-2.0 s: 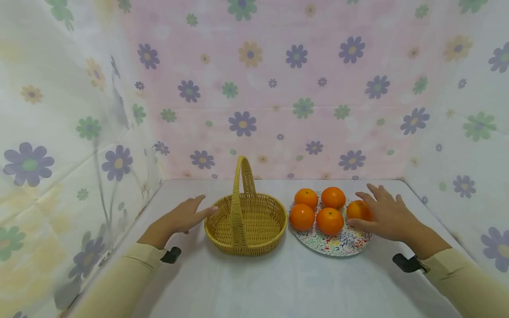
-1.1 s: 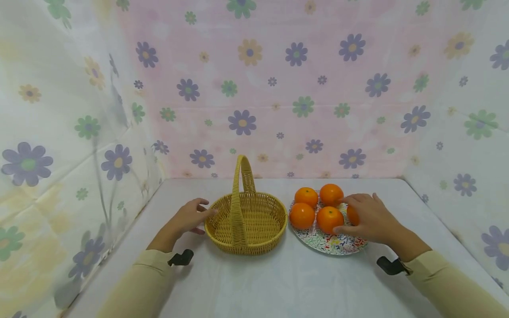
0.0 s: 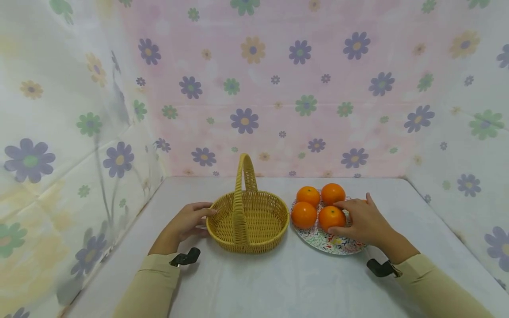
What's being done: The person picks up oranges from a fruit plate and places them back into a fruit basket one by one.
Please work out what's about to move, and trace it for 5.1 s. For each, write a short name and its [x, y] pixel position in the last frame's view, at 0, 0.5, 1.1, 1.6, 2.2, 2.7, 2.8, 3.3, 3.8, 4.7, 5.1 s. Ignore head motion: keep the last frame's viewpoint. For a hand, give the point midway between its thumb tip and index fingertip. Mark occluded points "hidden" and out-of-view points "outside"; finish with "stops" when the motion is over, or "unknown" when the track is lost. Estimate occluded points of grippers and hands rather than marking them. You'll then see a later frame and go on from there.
orange: [332, 219] [334, 213] [331, 206] [320, 199] [303, 197] [279, 200] [274, 202] [258, 208] [247, 210] [239, 219] [239, 219]
right hand: [326, 218] [328, 214] [323, 206] [313, 198] [297, 196] [272, 200] [268, 201] [251, 206] [239, 212] [233, 219] [232, 219]

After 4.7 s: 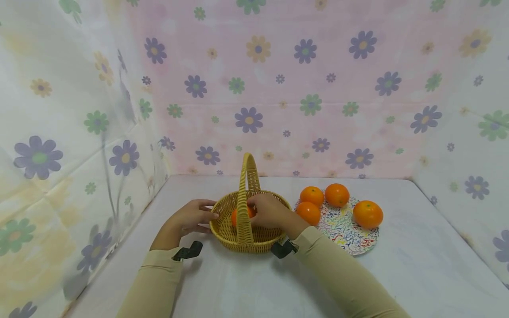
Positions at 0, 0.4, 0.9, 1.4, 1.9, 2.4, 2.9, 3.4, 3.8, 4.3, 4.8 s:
right hand: [237, 218] [236, 218] [241, 212] [252, 208] [277, 194] [297, 184] [304, 187] [307, 190] [307, 191] stops

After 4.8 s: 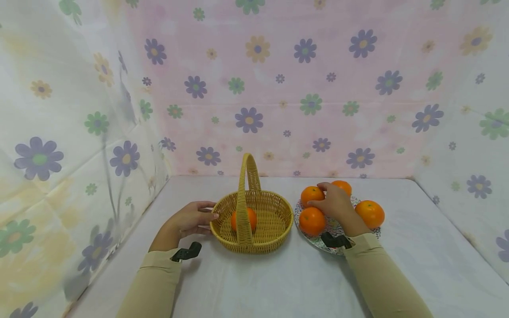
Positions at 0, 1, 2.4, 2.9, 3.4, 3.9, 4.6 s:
orange: [313, 196] [314, 196] [310, 186] [303, 185] [293, 189] [284, 195] [274, 203]
right hand: [308, 194] [309, 194] [305, 183] [299, 182] [288, 185] [277, 192] [268, 201]

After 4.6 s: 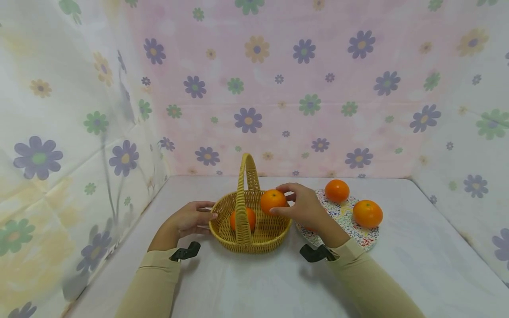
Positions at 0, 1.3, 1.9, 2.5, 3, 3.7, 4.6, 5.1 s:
orange: [274, 202] [266, 220] [262, 222] [258, 224] stops
right hand: [267, 200] [259, 217] [258, 219] [255, 221] [255, 222] [258, 220] [279, 209] [293, 209]

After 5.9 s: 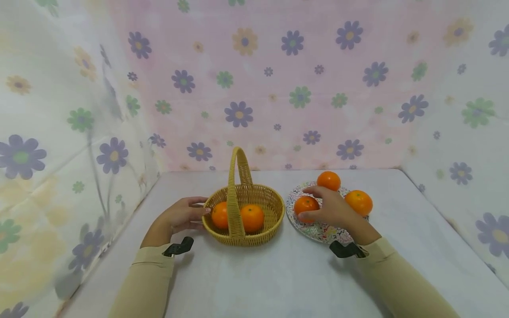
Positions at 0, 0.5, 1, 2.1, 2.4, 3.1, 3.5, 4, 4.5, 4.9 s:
orange: [307, 209] [306, 208] [307, 208] [305, 206] [303, 204] [297, 198] [293, 194] [285, 189] [276, 185] [271, 188]
right hand: [296, 203] [298, 207] [299, 206] [297, 205] [295, 202] [288, 196] [285, 192] [278, 186] [270, 182] [266, 185]

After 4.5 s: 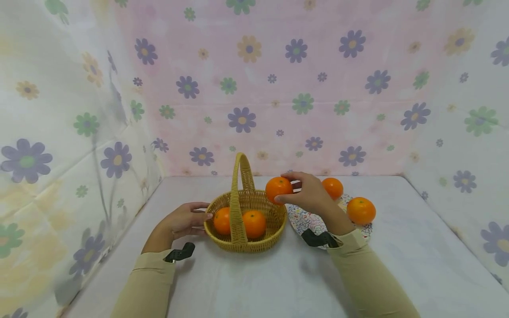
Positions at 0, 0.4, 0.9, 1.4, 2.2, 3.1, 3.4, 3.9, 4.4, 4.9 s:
orange: [279, 191] [274, 193] [271, 199] [268, 203] [267, 209] stops
right hand: [272, 187] [268, 190] [265, 195] [262, 200] [259, 206] [259, 207] [262, 202] [280, 187] [305, 179] [314, 183]

